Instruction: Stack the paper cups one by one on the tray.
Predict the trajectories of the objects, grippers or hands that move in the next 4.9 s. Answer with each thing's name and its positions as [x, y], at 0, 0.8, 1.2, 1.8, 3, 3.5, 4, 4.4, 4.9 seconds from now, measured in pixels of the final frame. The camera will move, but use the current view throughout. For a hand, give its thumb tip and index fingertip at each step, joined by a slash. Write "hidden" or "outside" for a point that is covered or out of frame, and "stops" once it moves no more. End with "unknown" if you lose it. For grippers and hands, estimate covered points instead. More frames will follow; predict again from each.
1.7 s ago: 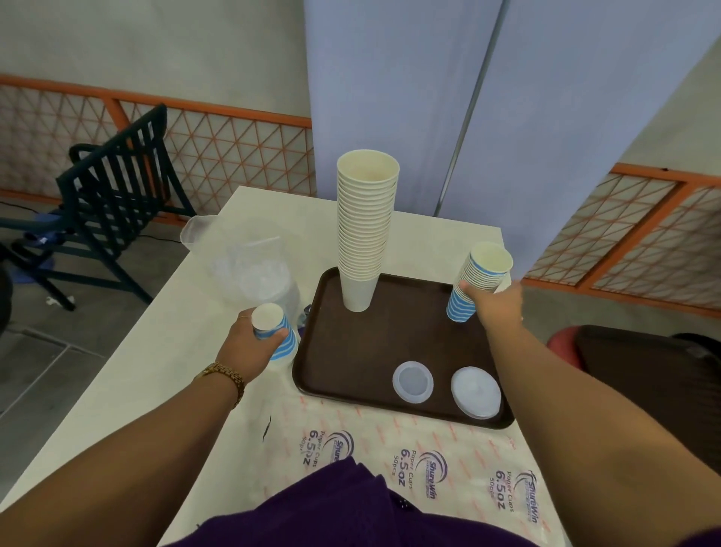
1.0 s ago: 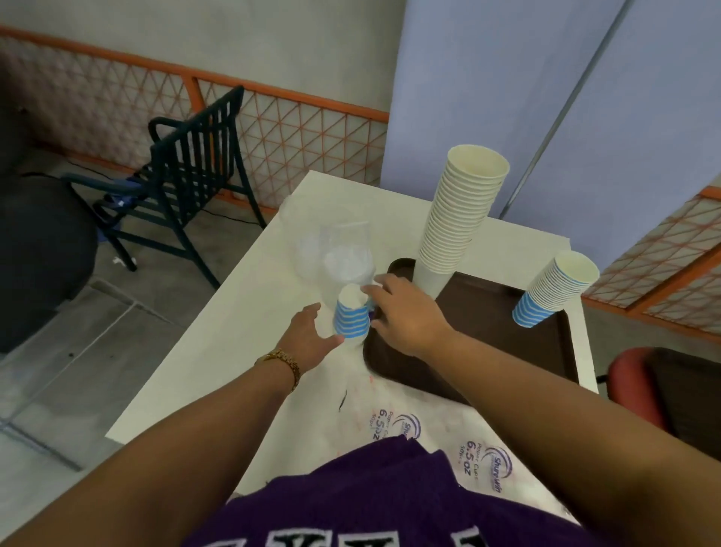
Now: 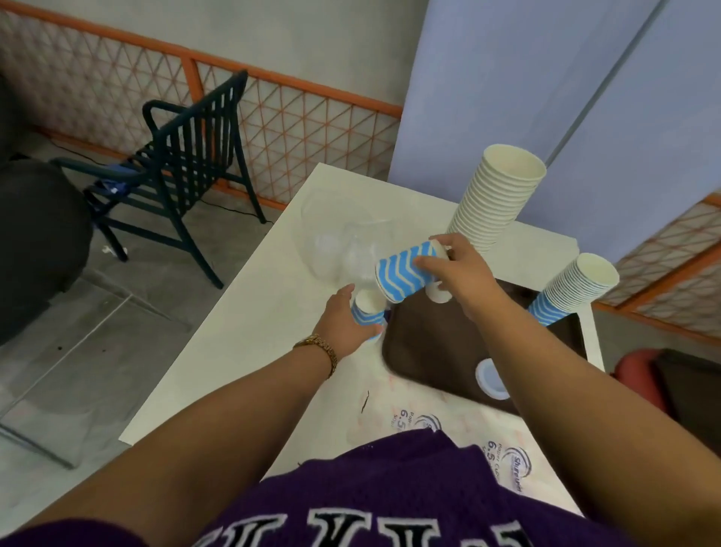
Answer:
blue wavy-striped paper cup: [408, 271] [521, 282] [630, 248] [614, 251] hidden hidden hidden hidden hidden
blue wavy-striped paper cup: [370, 310] [370, 310] [370, 310] [370, 310] [370, 310] [363, 322] [420, 292] [481, 303] [651, 228]
left hand: [380, 326]/[350, 286] [389, 316]/[371, 292] [390, 317]/[373, 294] [390, 316]/[370, 292] [352, 346]/[318, 311] [362, 346]/[330, 307] [394, 339]/[358, 294] [389, 323]/[370, 300] [390, 323]/[371, 299]
right hand: [415, 258]/[428, 243] [510, 280]/[506, 271] [599, 254]/[636, 250] [589, 256]/[622, 259] [373, 336]/[344, 306] [383, 308]/[364, 285] [445, 306]/[435, 271] [466, 313]/[468, 289] [607, 236]/[653, 228]

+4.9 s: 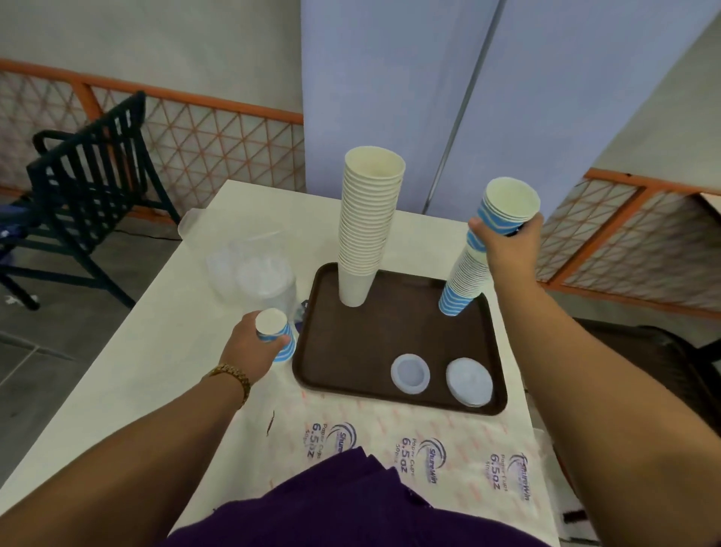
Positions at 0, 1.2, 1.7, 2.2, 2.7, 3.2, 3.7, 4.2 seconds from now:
stack of blue striped paper cups: [467, 276] [418, 262] [396, 291] [399, 274] [462, 273] stops
left hand: [289, 337]/[269, 315] [284, 341]/[257, 311] [280, 356]/[248, 317] [281, 359]/[243, 321] [283, 350]/[250, 321] [288, 349]/[263, 323] [276, 351]/[243, 320] [251, 366]/[221, 328]
right hand: [469, 222]/[508, 210] [423, 284]/[482, 285] [404, 283]/[435, 262] [389, 292]/[415, 280] [438, 294]/[470, 283] [440, 324]/[476, 318] [308, 330]/[313, 306] [262, 336]/[265, 297]

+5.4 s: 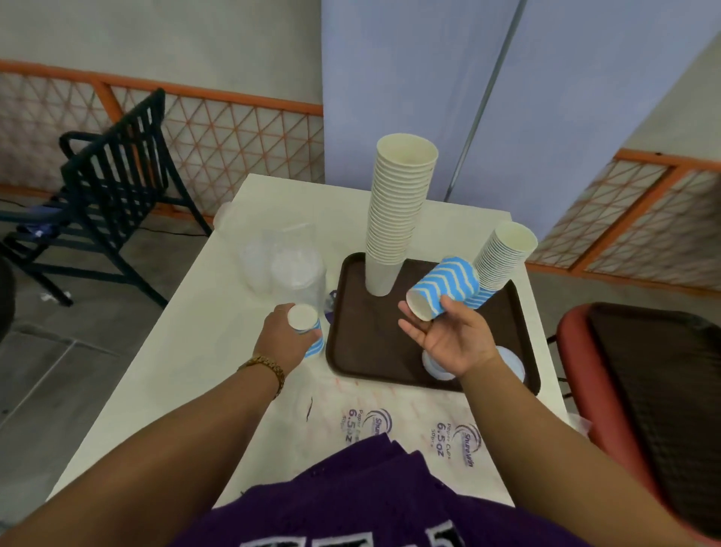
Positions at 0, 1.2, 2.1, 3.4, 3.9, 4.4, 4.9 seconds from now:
blue wavy-striped paper cup: [443, 289] [519, 237] hidden hidden hidden hidden hidden
blue wavy-striped paper cup: [306, 329] [306, 329] [301, 336] [486, 235] [528, 217] [517, 236] hidden
left hand: [320, 333]/[298, 310] [323, 339]/[292, 313] [285, 361]/[254, 333] [324, 336]/[300, 314] [324, 334]/[302, 313] [326, 343]/[302, 317] [303, 346]/[279, 324]
right hand: [433, 301]/[416, 290] [459, 268]/[497, 242] [301, 329]/[289, 317] [462, 234]/[474, 229] [504, 218]/[536, 212] [463, 311]/[501, 317] [306, 334]/[282, 308]

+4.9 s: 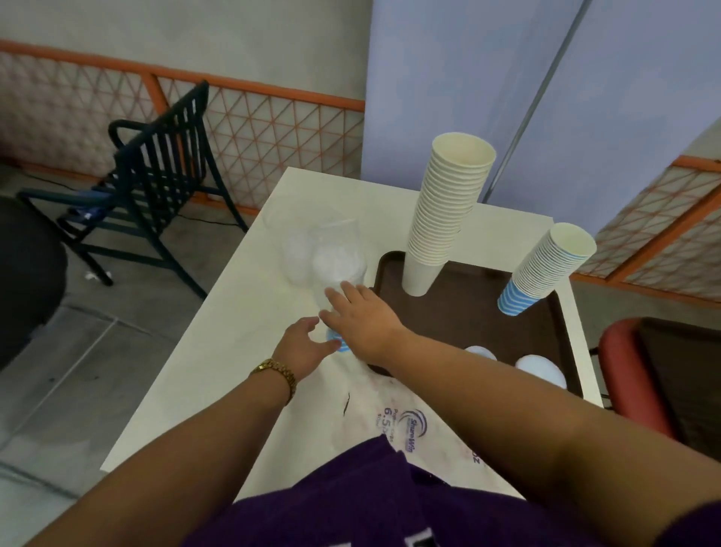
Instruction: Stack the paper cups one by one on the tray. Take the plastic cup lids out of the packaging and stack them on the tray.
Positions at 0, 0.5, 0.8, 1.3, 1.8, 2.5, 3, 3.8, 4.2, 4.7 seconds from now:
blue wavy-striped paper cup: [339, 337] [354, 303] [420, 297] [603, 216] [563, 225] hidden hidden hidden hidden hidden
clear plastic bag of lids: [338, 258] [338, 258] [338, 258] [338, 258] [338, 258] [338, 258] [338, 258] [333, 263] [295, 314] [267, 361]
left hand: [341, 341]/[317, 318] [355, 352]/[342, 323] [407, 340]/[406, 287] [458, 338]/[449, 305] [443, 340]/[430, 311] [423, 333]/[414, 313] [332, 296]/[323, 277] [317, 259]/[311, 242] [263, 307]/[265, 288] [218, 354]/[213, 347]
right hand: [345, 330]/[323, 303] [362, 326]/[372, 291] [421, 316]/[432, 298] [578, 243]/[622, 222] [576, 245]/[607, 225] [490, 327]/[496, 320] [375, 294]/[380, 282] [353, 254]/[354, 250] [324, 307]/[322, 303] [325, 372]/[322, 364]

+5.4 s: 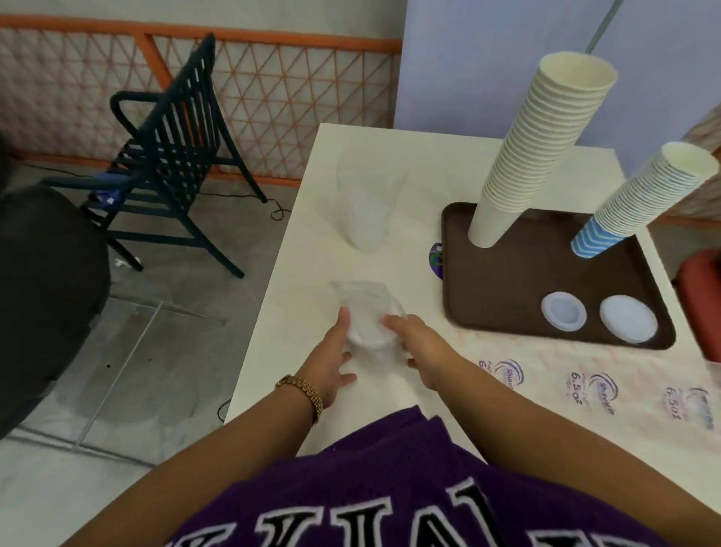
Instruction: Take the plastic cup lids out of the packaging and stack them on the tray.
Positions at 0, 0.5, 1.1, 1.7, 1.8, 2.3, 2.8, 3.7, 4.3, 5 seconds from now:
clear plastic bag of lids: [370, 318] [361, 307] [371, 299] [385, 301] [387, 301] [397, 312] [404, 320] [329, 312] [331, 314] [337, 303]
small stack of translucent lids: hidden hidden hidden hidden hidden hidden [412, 331] [400, 307] [393, 314] [393, 285]
left hand: [346, 304]/[353, 319] [379, 352]/[344, 301] [381, 344]/[341, 293] [387, 343]/[350, 290] [390, 346]/[353, 291] [400, 355]/[372, 293] [403, 358]/[375, 294] [336, 362]/[298, 318] [337, 365]/[298, 319] [341, 356]/[300, 308]
right hand: [387, 316]/[386, 323] [370, 316]/[370, 320] [393, 277]/[393, 281] [409, 270]/[407, 275] [423, 246]/[415, 249] [413, 300]/[388, 277] [420, 296]/[396, 301] [417, 297]/[419, 296] [390, 340]/[385, 287] [378, 298]/[387, 260]

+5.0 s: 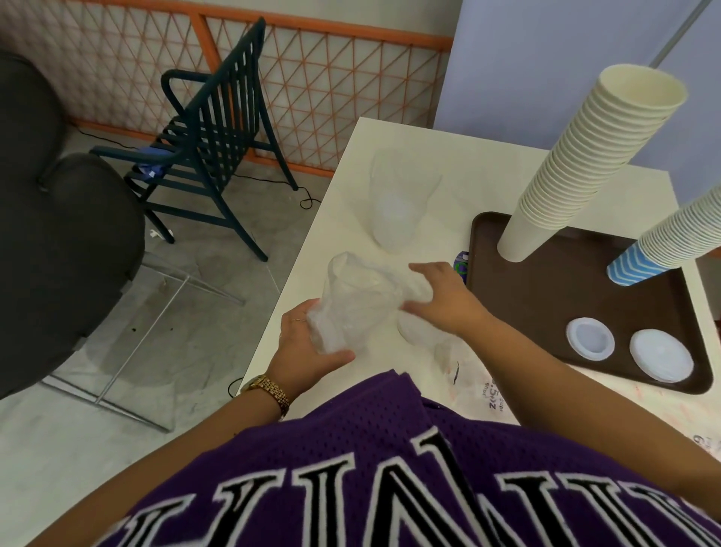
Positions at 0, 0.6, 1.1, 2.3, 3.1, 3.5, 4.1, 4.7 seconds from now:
clear plastic bag of lids: [356, 301] [418, 271] [452, 266] [388, 281] [442, 294] [444, 306] [433, 312] [411, 328]
left hand: [353, 355]/[319, 302] [356, 277]/[355, 270] [383, 300]/[389, 299] [376, 266]/[397, 273] [437, 358]/[412, 290] [409, 341]/[408, 339] [416, 333]/[395, 297] [404, 353]/[399, 298]
right hand: [397, 301]/[411, 264] [390, 312]/[417, 275] [417, 311]/[429, 279] [429, 338]/[432, 338] [446, 302]/[440, 279] [451, 314]/[436, 286] [434, 325]/[437, 280] [432, 342]/[420, 290]

